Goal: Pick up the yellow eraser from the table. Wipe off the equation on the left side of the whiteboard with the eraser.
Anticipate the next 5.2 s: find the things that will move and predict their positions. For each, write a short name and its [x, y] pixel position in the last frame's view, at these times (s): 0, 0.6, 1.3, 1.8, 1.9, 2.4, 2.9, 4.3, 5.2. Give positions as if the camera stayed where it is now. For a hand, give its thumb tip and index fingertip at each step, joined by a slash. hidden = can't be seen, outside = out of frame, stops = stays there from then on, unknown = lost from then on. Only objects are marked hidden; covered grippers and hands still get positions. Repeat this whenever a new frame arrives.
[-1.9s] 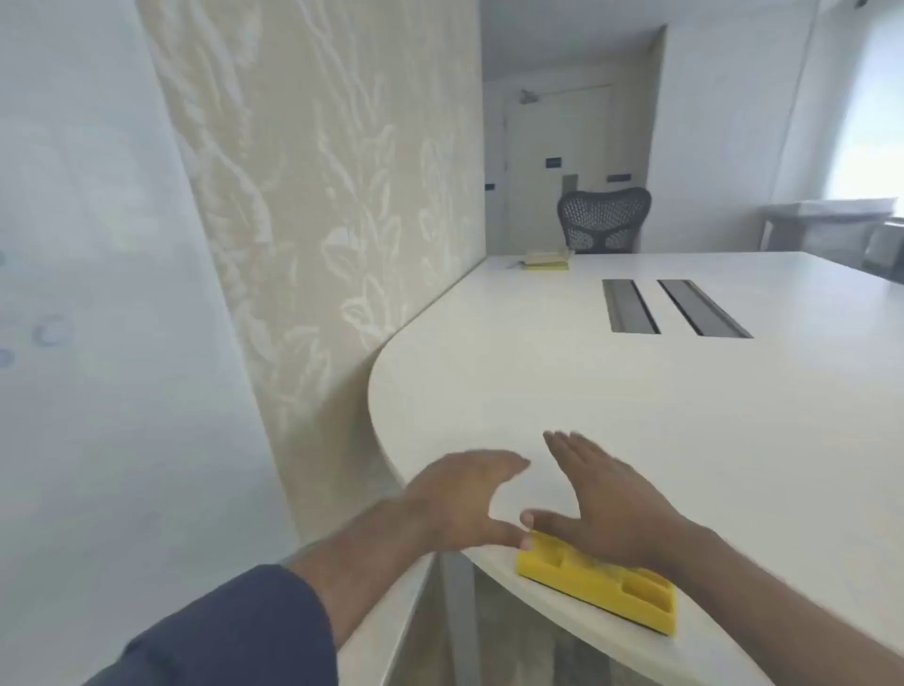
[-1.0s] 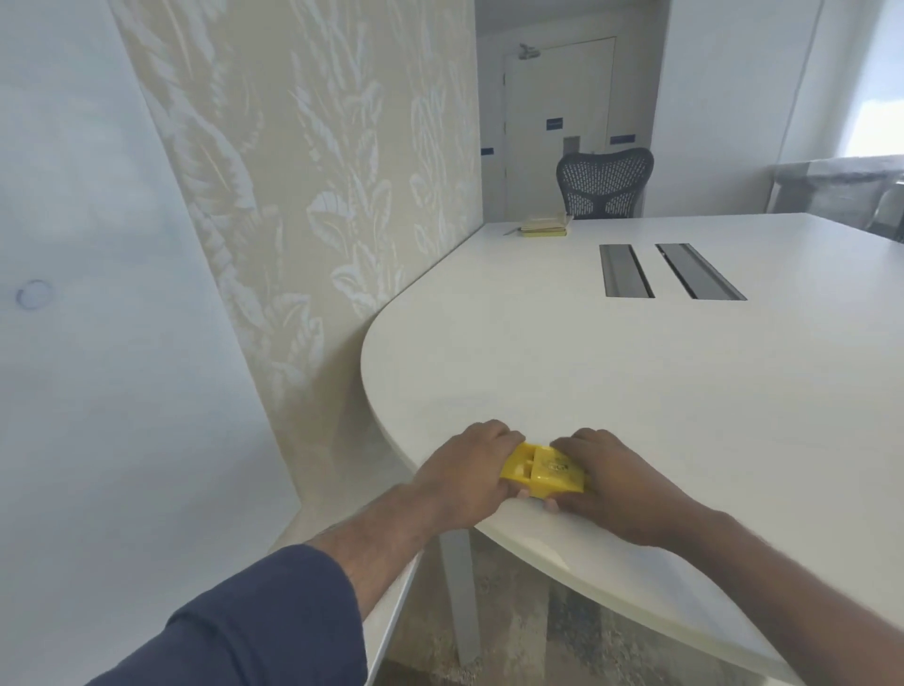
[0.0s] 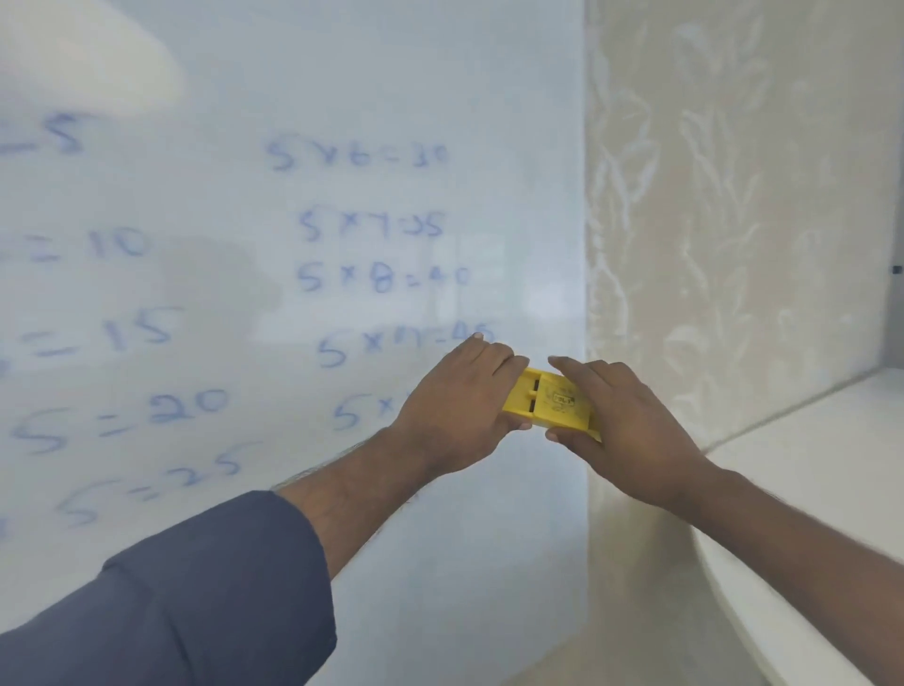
yellow whiteboard eraser: [551, 402] [247, 294] [26, 107] outside outside outside outside [72, 151] [81, 175]
left hand: [523, 411]/[514, 356] [211, 321]/[191, 248] outside outside outside outside outside outside outside
right hand: [545, 431]/[549, 361] [232, 327]/[244, 255] [52, 154]/[51, 71] outside outside outside outside [116, 189]/[87, 109] [113, 216]/[93, 139]

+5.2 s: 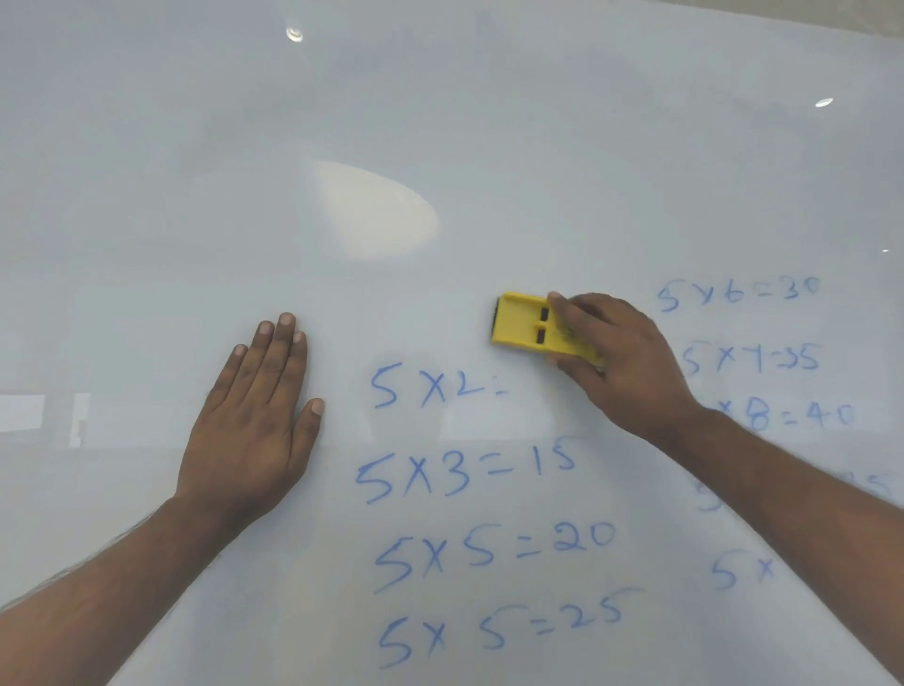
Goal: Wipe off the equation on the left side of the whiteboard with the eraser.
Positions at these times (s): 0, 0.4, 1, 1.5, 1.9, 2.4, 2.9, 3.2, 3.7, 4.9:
yellow whiteboard eraser: [552, 328] [555, 414] [511, 416] [456, 405] [475, 331] [457, 460] [391, 455] [440, 430] [426, 516] [401, 616]
left hand: [309, 398]/[290, 331] [308, 417]/[289, 352] [299, 445]/[282, 379] [296, 461]/[279, 394] [290, 472]/[272, 406] [284, 490]/[268, 423] [276, 504]/[262, 435] [272, 515]/[255, 445] [270, 522]/[253, 452] [266, 551]/[241, 482]
right hand: [554, 358]/[554, 300] [567, 422]/[557, 366] [526, 426]/[516, 370] [464, 427]/[458, 368] [481, 358]/[484, 297] [470, 463]/[455, 407] [397, 474]/[391, 415] [447, 442]/[441, 384] [439, 530]/[427, 473] [415, 633]/[400, 578]

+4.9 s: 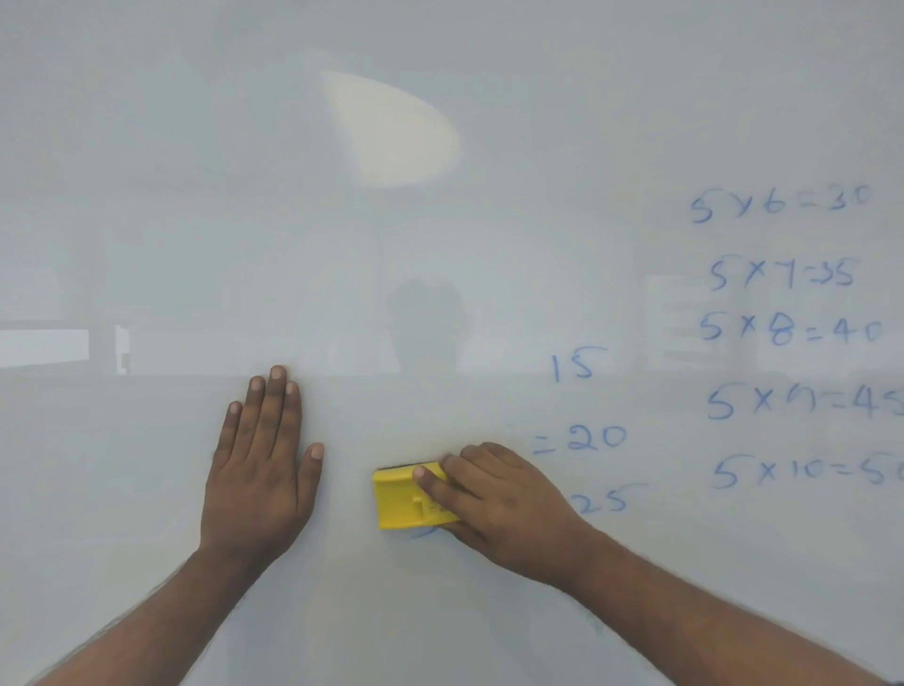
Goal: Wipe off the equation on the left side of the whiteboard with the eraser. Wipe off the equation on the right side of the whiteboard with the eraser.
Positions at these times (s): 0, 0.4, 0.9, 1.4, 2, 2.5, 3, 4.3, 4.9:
yellow whiteboard eraser: [429, 494] [468, 432] [483, 466] [556, 524] [571, 353] [620, 345] [657, 510] [626, 545] [791, 288]
left hand: [309, 441]/[282, 382] [315, 456]/[285, 398] [335, 488]/[305, 432] [359, 485]/[324, 424] [452, 376]/[422, 314] [492, 351]/[465, 294] [494, 359]/[468, 302] [493, 379]/[469, 316] [589, 288]/[564, 221]
right hand: [441, 508]/[428, 464] [473, 445]/[472, 396] [487, 475]/[480, 431] [566, 535]/[549, 490] [576, 374]/[577, 319] [621, 366]/[623, 312] [674, 521]/[647, 481] [644, 545]/[619, 515] [799, 312]/[815, 247]

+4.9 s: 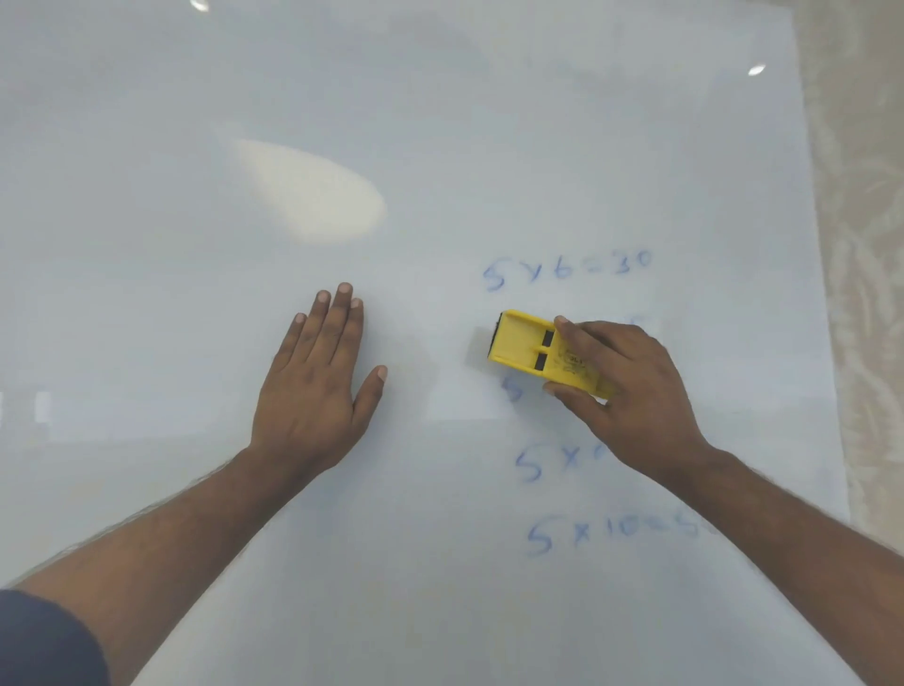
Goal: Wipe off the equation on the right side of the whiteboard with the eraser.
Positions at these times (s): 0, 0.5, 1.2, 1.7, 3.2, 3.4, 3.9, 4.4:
yellow whiteboard eraser: [552, 354] [583, 247] [539, 297] [549, 285] [595, 349] [608, 317] [555, 383] [530, 329]
left hand: [376, 358]/[349, 294] [436, 307]/[409, 248] [435, 308]/[410, 249] [433, 310]/[409, 253] [428, 345]/[402, 292] [426, 355]/[403, 301] [426, 369]/[405, 315] [426, 378]/[404, 324]
right hand: [560, 376]/[568, 314] [583, 273]/[595, 211] [552, 310]/[542, 259] [558, 305]/[549, 255] [607, 364]/[597, 315] [612, 330]/[610, 278] [565, 398]/[553, 347] [533, 358]/[539, 304]

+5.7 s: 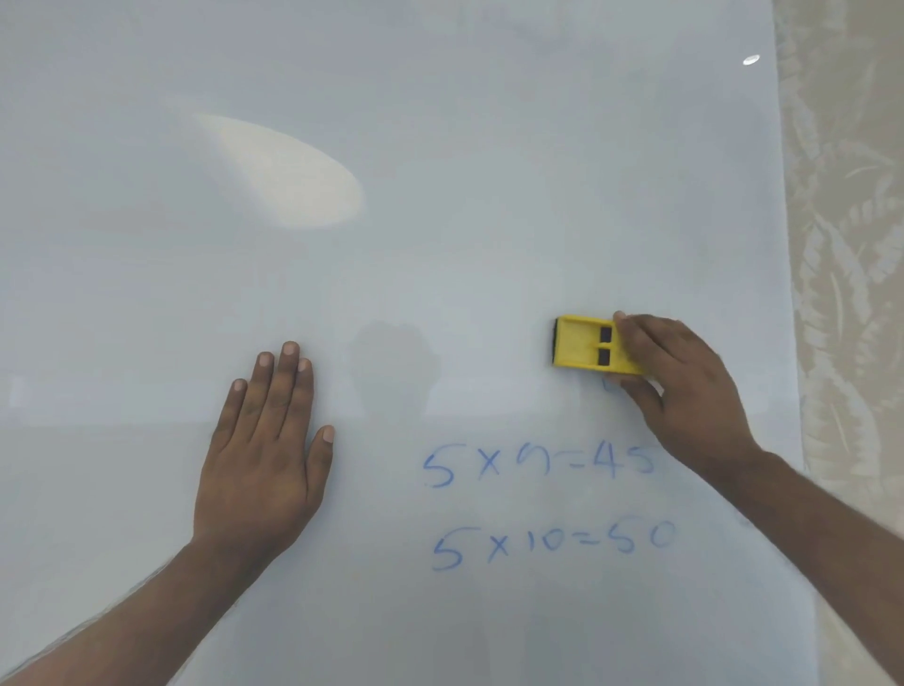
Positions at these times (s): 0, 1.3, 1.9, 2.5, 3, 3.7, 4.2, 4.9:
yellow whiteboard eraser: [610, 347] [523, 399] [504, 494] [527, 568] [545, 576] [651, 475] [617, 477] [501, 551]
left hand: [317, 426]/[292, 360] [329, 500]/[302, 436] [329, 519]/[305, 452] [324, 536]/[301, 469] [322, 539]/[297, 472] [325, 540]/[299, 475] [324, 543]/[298, 475] [333, 549]/[300, 480]
right hand: [622, 367]/[623, 315] [522, 419]/[532, 366] [516, 494]/[511, 441] [547, 564]/[537, 513] [558, 590]/[545, 537] [643, 504]/[673, 455] [611, 502]/[639, 456] [502, 590]/[512, 522]

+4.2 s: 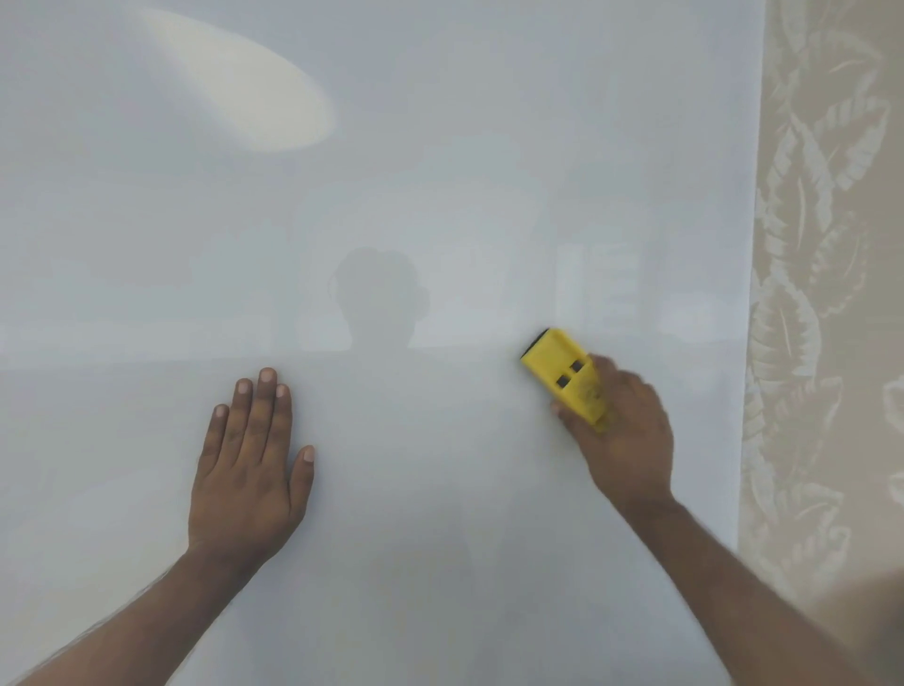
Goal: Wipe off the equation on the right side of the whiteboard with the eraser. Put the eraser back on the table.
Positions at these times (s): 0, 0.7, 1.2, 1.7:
yellow whiteboard eraser: [571, 378] [461, 443] [490, 496] [724, 540]
left hand: [299, 441]/[269, 382] [307, 446]/[271, 387] [490, 528]/[485, 451] [722, 569]/[714, 493]
right hand: [563, 400]/[592, 359] [461, 475]/[471, 418] [489, 521]/[491, 453] [757, 592]/[753, 505]

